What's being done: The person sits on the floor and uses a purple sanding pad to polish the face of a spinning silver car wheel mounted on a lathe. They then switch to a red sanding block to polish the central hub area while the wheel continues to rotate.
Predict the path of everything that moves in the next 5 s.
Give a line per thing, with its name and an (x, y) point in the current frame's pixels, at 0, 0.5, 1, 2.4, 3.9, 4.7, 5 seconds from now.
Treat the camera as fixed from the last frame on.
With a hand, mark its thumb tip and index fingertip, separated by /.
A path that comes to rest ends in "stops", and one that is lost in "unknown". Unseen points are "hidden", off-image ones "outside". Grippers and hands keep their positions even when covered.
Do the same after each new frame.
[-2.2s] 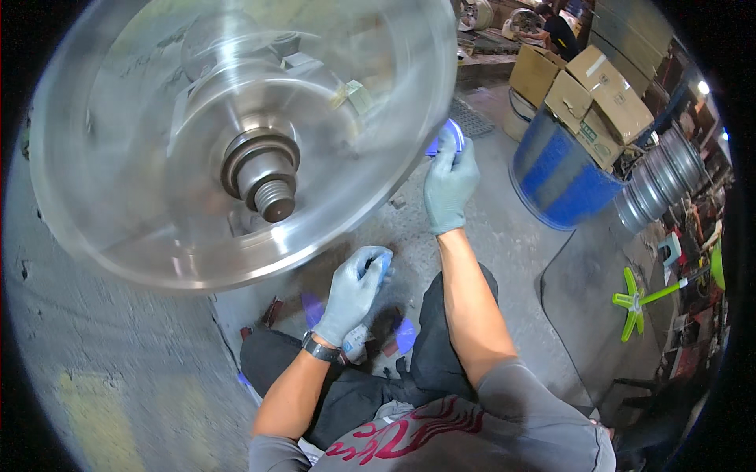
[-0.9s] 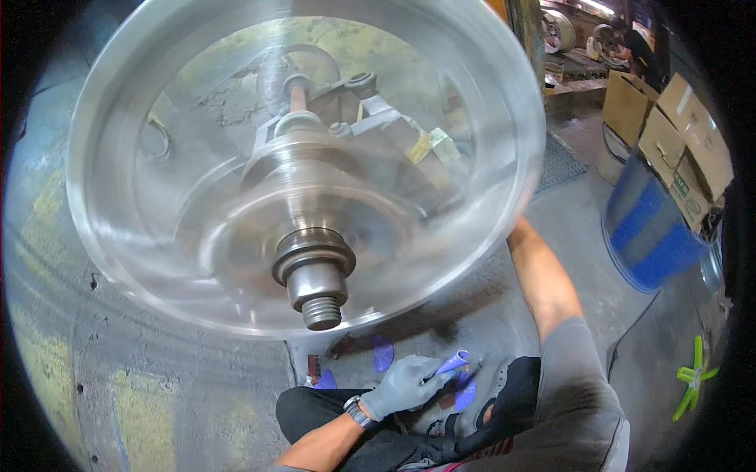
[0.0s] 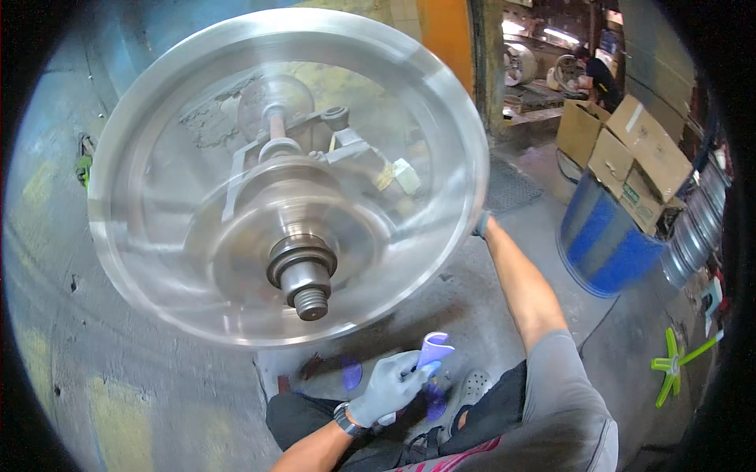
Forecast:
silver car wheel: (291, 189) (293, 198) (306, 207) (323, 212) (319, 213) (305, 207) (298, 210)
folded purple sanding pad: (433, 350) (423, 349) (395, 346) (399, 347) (399, 347) (406, 348) (416, 350)
left hand: (431, 371)/(433, 361) (422, 367)/(426, 359) (397, 362)/(402, 360) (402, 361)/(406, 363) (402, 362)/(405, 362) (408, 366)/(411, 358) (416, 368)/(419, 359)
right hand: (440, 198)/(437, 208) (520, 167)/(482, 161) (488, 196)/(465, 181) (471, 201)/(458, 194) (475, 190)/(464, 180) (478, 199)/(464, 193) (493, 196)/(474, 183)

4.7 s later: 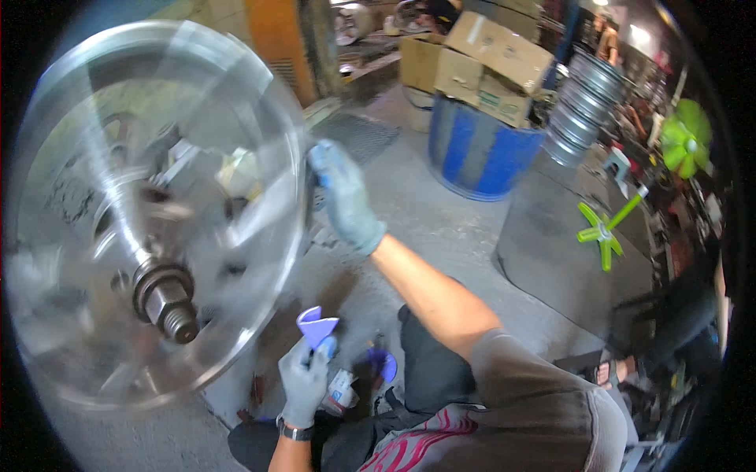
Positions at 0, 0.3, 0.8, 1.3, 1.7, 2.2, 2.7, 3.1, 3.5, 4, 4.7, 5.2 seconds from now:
silver car wheel: (156, 230) (152, 234) (152, 241) (151, 238) (154, 239) (158, 235) (165, 231) (171, 227) (168, 225) (169, 224) (171, 217) (170, 215)
folded purple sanding pad: (315, 327) (326, 324) (329, 323) (329, 324) (333, 322) (334, 320) (338, 317) stops
left hand: (326, 343)/(327, 334) (335, 341)/(334, 331) (337, 342)/(335, 332) (336, 343)/(335, 333) (339, 341)/(339, 331) (343, 338)/(340, 326) (345, 334)/(341, 330) (345, 335)/(341, 327) stops
right hand: (316, 150)/(304, 151) (332, 141)/(312, 137) (337, 132)/(315, 121) (340, 117)/(316, 100) (340, 126)/(316, 114) (336, 138)/(324, 117) (332, 149)/(328, 118) (335, 160)/(329, 134) (337, 152)/(327, 131) (342, 144)/(330, 128) (359, 134)/(332, 146) (355, 128)/(334, 153)

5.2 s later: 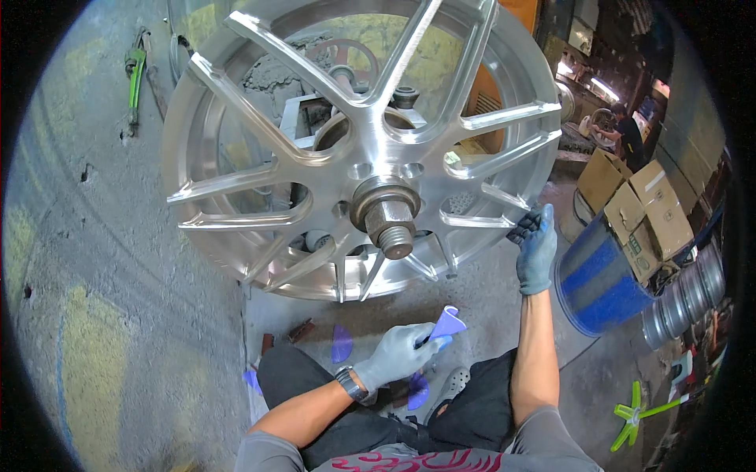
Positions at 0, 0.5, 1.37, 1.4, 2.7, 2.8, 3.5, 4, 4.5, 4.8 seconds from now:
right hand: (551, 205)/(524, 211) (550, 205)/(526, 195) (527, 217)/(506, 215) (524, 218)/(503, 218) (540, 210)/(519, 211) (550, 205)/(526, 197) (555, 205)/(532, 201) (535, 208)/(511, 209) (548, 206)/(524, 205) (538, 209)/(518, 216)

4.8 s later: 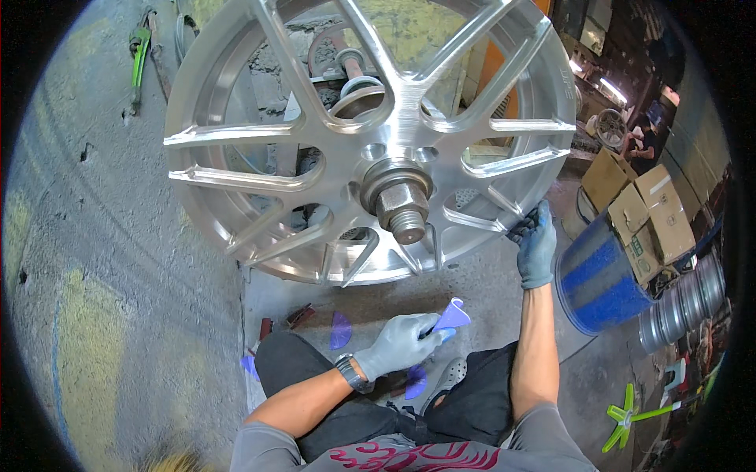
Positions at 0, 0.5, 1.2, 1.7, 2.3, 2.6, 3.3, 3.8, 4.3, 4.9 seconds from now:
right hand: (545, 203)/(524, 209) (562, 200)/(539, 198) (563, 205)/(536, 199) (543, 203)/(520, 209) (538, 204)/(513, 208) (554, 206)/(525, 205) (562, 205)/(533, 203) (551, 204)/(524, 205) (556, 204)/(530, 198) (534, 208)/(508, 211)

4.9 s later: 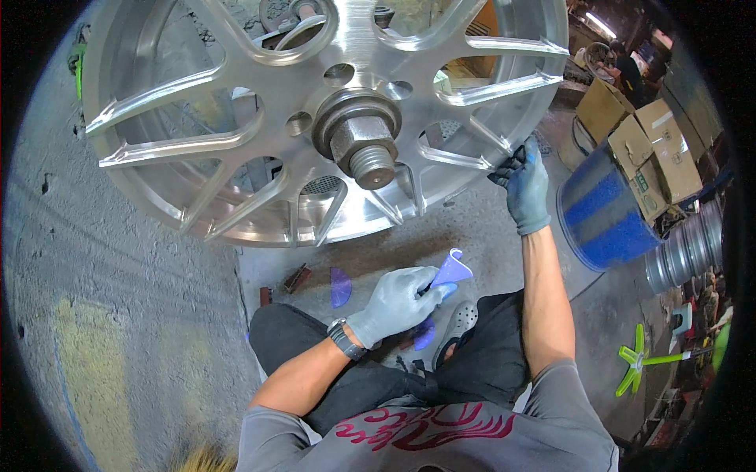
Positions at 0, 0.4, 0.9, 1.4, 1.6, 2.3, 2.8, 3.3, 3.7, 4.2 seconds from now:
silver car wheel: (341, 94) (341, 93) (340, 94) (351, 95) (358, 91) (358, 86) (352, 89) stops
right hand: (530, 137)/(501, 142) (551, 134)/(521, 128) (528, 139)/(501, 146) (547, 134)/(524, 133) (539, 136)/(517, 135) (550, 136)/(531, 132) (552, 132)/(526, 126) (535, 136)/(514, 139) (548, 136)/(522, 135) (557, 133)/(532, 131)

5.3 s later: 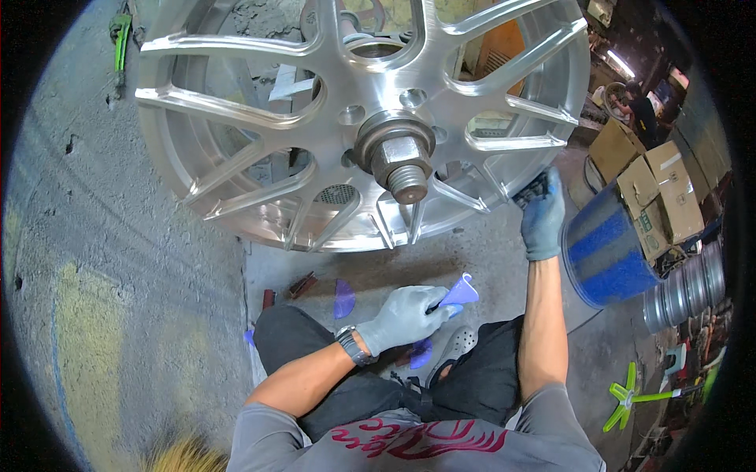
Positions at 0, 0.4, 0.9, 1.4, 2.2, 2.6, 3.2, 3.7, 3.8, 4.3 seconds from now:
silver car wheel: (378, 109) (382, 109) (382, 109) (379, 109) (385, 106) (389, 103) (401, 95) (404, 93) (402, 93) (411, 89)
folded purple sanding pad: (459, 293) (462, 290) (461, 292) (462, 293) (466, 291) (471, 289) (489, 283) (490, 281) (489, 282) (500, 276)
left hand: (455, 312)/(446, 305) (458, 311)/(447, 303) (457, 311)/(448, 305) (455, 313)/(447, 306) (462, 309)/(449, 307) (467, 309)/(456, 301) (484, 305)/(473, 296) (487, 301)/(475, 295) (487, 303)/(473, 297) (497, 297)/(483, 290)
right hand: (558, 169)/(532, 166) (553, 170)/(529, 169) (562, 170)/(540, 168) (564, 170)/(540, 165) (564, 170)/(542, 165) (570, 167)/(545, 160) (566, 165)/(544, 161) (573, 161)/(557, 165) (562, 162)/(545, 167) (577, 160)/(557, 158)

